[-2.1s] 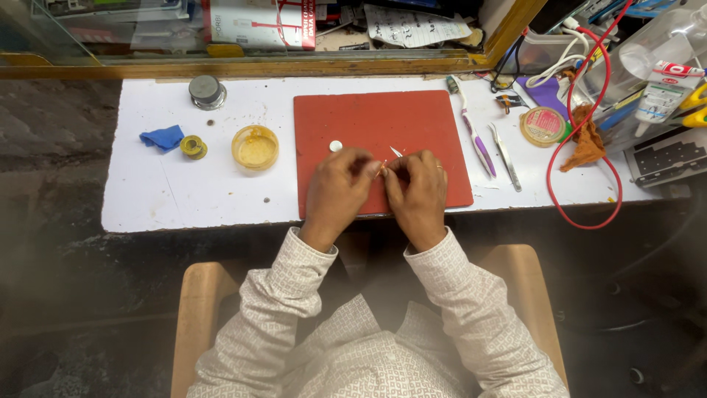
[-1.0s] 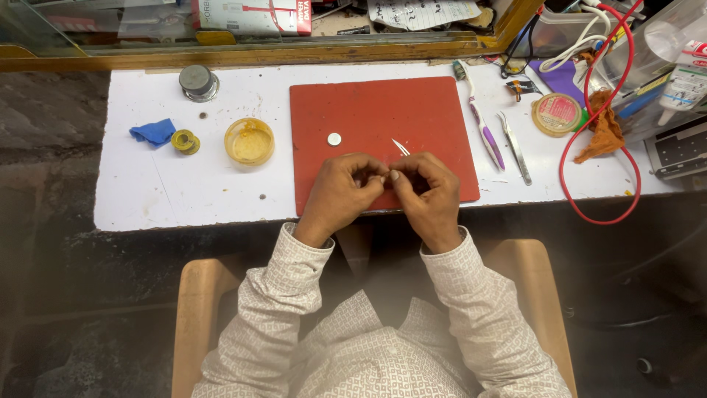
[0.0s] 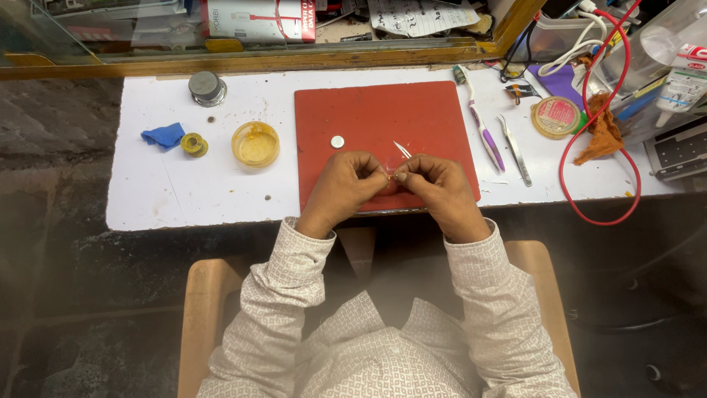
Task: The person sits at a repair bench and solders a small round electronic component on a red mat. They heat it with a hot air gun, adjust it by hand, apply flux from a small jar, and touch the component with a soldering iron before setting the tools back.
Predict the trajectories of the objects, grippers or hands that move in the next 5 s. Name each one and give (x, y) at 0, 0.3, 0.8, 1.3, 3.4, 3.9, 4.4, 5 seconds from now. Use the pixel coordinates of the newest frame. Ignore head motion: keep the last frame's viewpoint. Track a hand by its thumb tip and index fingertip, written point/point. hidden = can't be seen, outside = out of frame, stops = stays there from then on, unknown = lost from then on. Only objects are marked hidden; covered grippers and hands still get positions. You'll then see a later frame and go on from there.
tiny electronic component with wires: (391, 175) (391, 174) (403, 165) (402, 166) hidden hidden hidden hidden
left hand: (385, 176)/(379, 184) (384, 175)/(379, 182) (312, 105)/(310, 100) (328, 131)/(332, 122) unknown
right hand: (403, 175)/(396, 178) (404, 175)/(398, 177) (407, 167)/(401, 166) (404, 168)/(400, 168) outside unknown

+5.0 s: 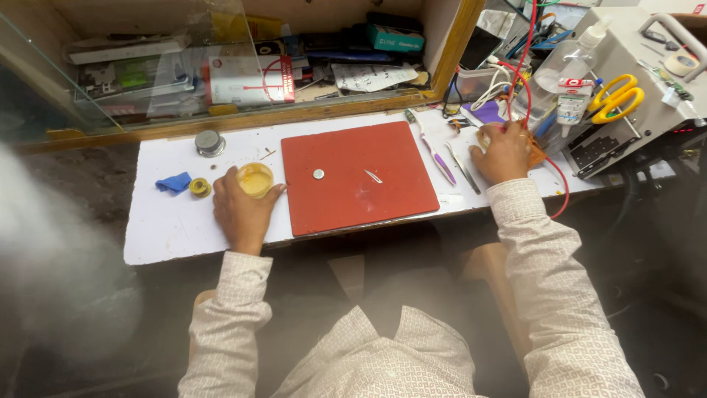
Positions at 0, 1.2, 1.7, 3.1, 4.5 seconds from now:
small yellow flux jar: (255, 180) (279, 179) (286, 188) (472, 138) (477, 139)
round jar lid with red label: (486, 138) (286, 172) (288, 182) (477, 129) (480, 131)
purple and white toothbrush: (431, 148) (431, 148) (431, 148) (431, 148) (622, 68)
left hand: (283, 190)/(233, 170) (292, 191)/(265, 153) (302, 201)/(278, 170) (293, 186)/(279, 170) (290, 187)/(276, 171)
right hand: (473, 151)/(483, 133) (289, 195)/(281, 165) (302, 217)/(286, 170) (476, 149)/(483, 137) (634, 64)/(631, 57)

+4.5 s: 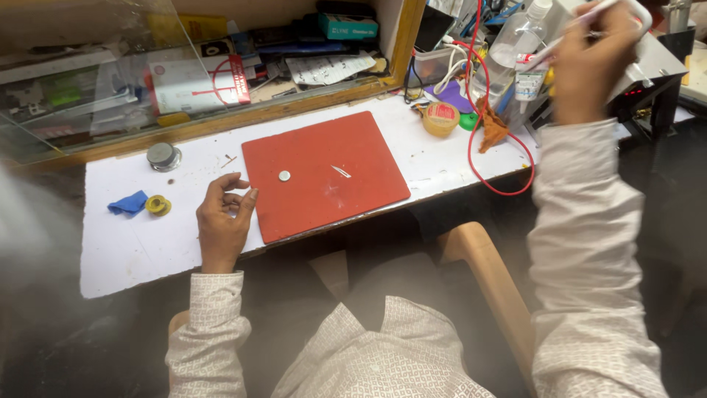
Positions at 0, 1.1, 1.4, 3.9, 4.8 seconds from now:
purple and white toothbrush: (569, 35) (585, 21) stops
small white round disc: (284, 176) (284, 176) (284, 176) (284, 176) (326, 180)
small yellow wire spool: (158, 206) (158, 206) (158, 206) (158, 206) (165, 153)
left hand: (255, 192)/(239, 177) (256, 190)/(241, 177) (257, 190)/(243, 179) (238, 178)/(220, 172) (187, 154)/(157, 152)
right hand: (580, 30)/(577, 24) (371, 159)/(377, 145) (338, 171)/(349, 167) (438, 101)/(440, 90) (330, 180)/(329, 173)

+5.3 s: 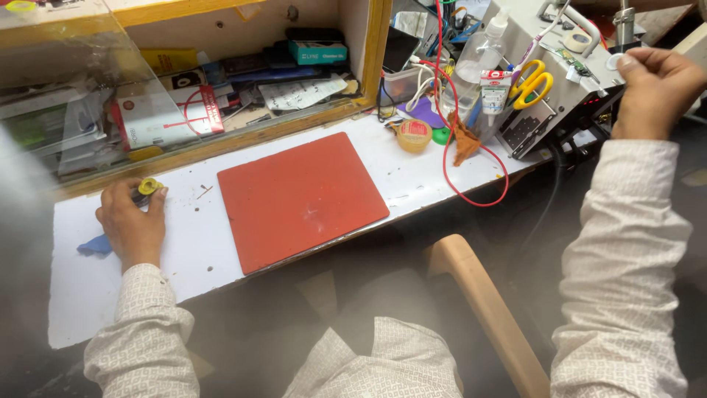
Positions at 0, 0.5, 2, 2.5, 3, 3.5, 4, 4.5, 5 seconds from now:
small yellow wire spool: (148, 187) (152, 180) (154, 188) (162, 188) (183, 185) (332, 207) (525, 10) stops
grey solder wire spool: (137, 197) (137, 197) (433, 46) hidden hidden hidden hidden hidden hidden
left hand: (164, 193)/(140, 185) (166, 189)/(142, 178) (164, 193)/(152, 186) (171, 196)/(158, 187) (195, 196)/(183, 184) (330, 213)/(332, 195) (307, 212)/(313, 199) (223, 228)/(227, 220) (231, 228)/(235, 222)
right hand: (621, 61)/(640, 54) (620, 57)/(623, 44) (418, 56)/(432, 24) unknown

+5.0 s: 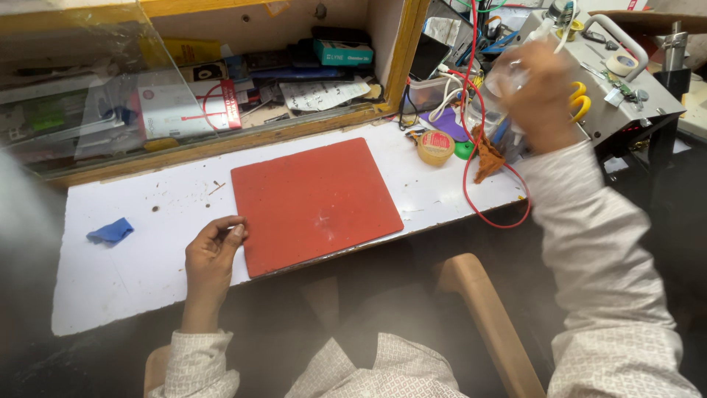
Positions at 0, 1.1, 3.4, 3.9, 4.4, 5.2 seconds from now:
green round cap: (464, 149) (449, 159) hidden hidden hidden hidden
small thin brown stick: (217, 189) (217, 189) (217, 189) hidden hidden (305, 190)
left hand: (240, 228)/(244, 221) (242, 227)/(245, 222) (247, 227)/(247, 222) (226, 180)/(211, 175) (218, 183)/(211, 180) (299, 181)/(296, 174)
right hand: (504, 80)/(507, 70) (446, 163)/(456, 153) unknown

